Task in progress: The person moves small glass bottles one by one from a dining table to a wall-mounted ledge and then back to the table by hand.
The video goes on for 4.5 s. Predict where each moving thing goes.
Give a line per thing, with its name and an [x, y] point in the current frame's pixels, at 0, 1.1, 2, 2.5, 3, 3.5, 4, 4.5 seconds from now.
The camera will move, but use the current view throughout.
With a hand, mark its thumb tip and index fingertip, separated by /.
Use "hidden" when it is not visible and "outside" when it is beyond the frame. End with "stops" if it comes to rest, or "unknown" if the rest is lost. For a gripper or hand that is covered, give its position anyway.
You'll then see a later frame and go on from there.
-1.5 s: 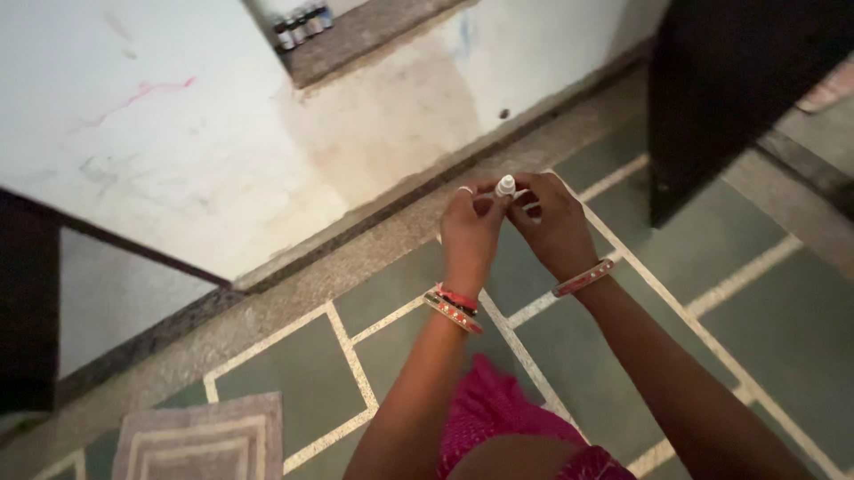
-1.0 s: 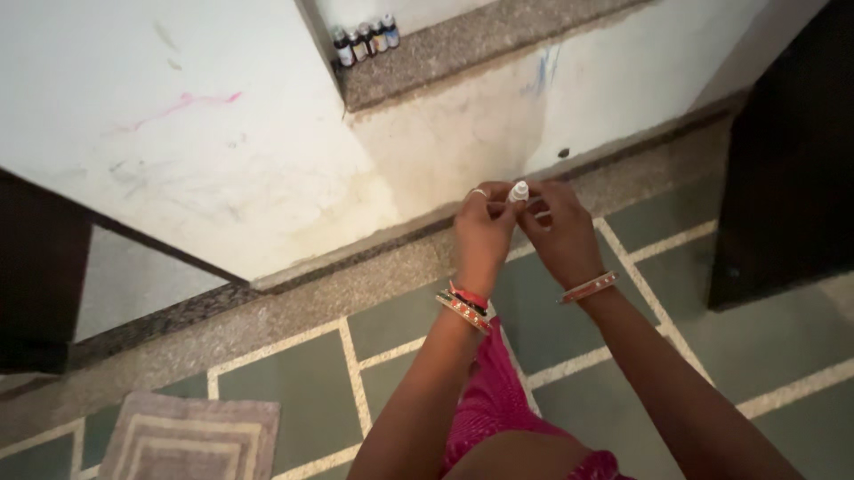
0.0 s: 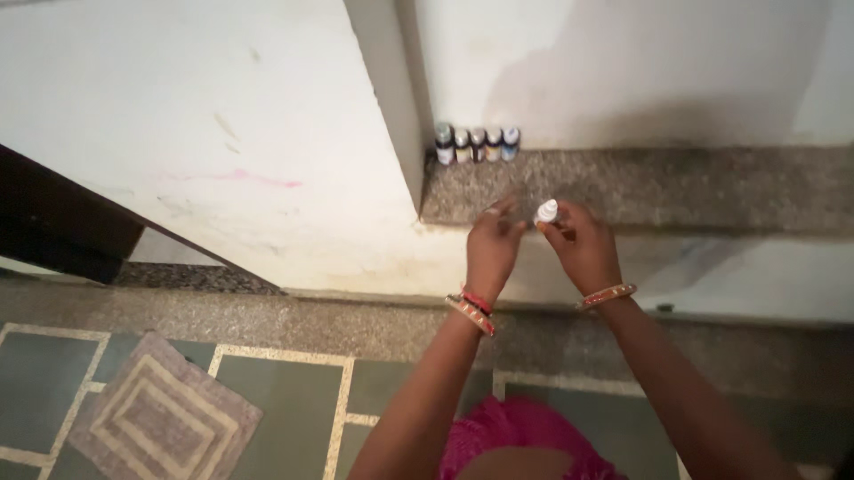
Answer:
small white dropper bottle: [547, 212] [532, 154] stops
left hand: [522, 225]/[511, 204] [500, 180]/[501, 162] [417, 275]/[393, 257] outside outside unknown
right hand: [541, 224]/[553, 203] [531, 164]/[544, 157] [437, 246]/[436, 238] outside outside unknown

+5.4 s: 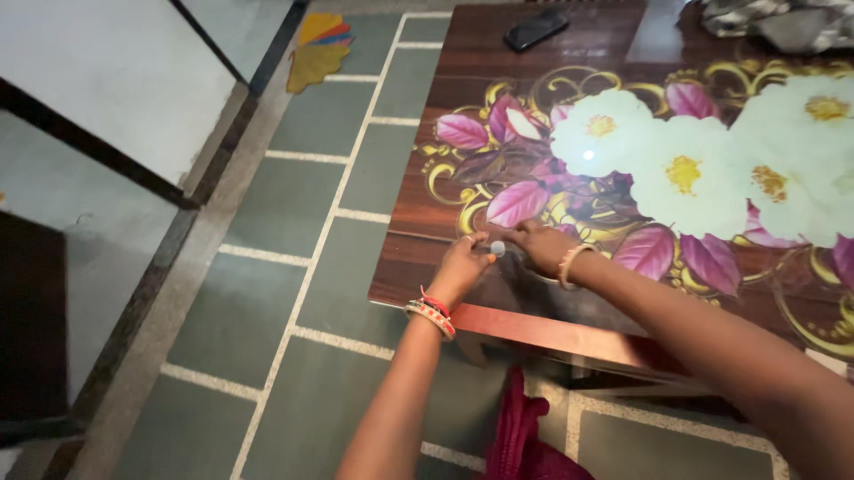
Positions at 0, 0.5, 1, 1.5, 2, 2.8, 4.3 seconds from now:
small translucent plastic cap: [498, 248] [444, 290] [366, 350] [246, 444] outside outside hidden
left hand: [493, 255]/[484, 233] [479, 258]/[470, 236] [502, 271]/[494, 234] outside/[218, 457] outside unknown
right hand: [523, 256]/[497, 229] [510, 243]/[509, 239] [498, 250]/[510, 213] [248, 464]/[242, 428] outside outside unknown

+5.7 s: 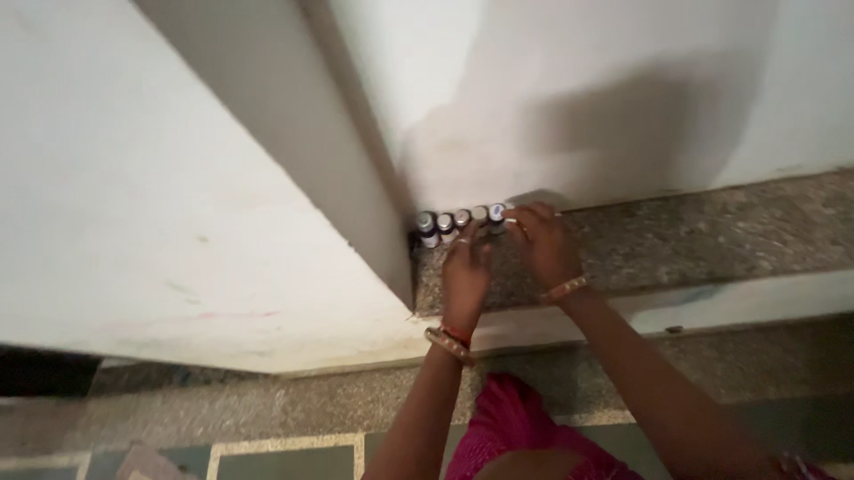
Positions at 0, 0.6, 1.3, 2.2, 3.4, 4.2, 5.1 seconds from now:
left hand: [486, 248]/[474, 224] [606, 269]/[609, 247] outside unknown
right hand: [510, 226]/[509, 216] [655, 276]/[658, 261] outside unknown

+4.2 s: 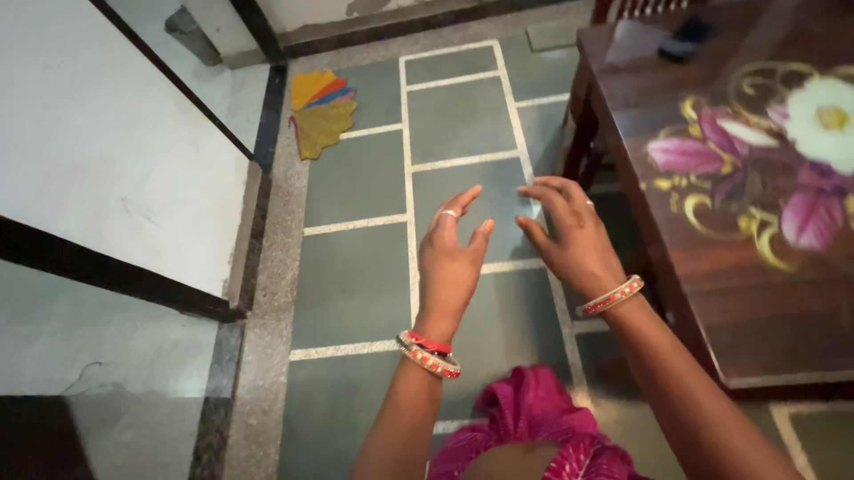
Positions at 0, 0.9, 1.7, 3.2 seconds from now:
left hand: [490, 225]/[475, 189] [332, 51]/[317, 33] outside outside
right hand: [521, 222]/[526, 189] [372, 54]/[369, 34] outside outside

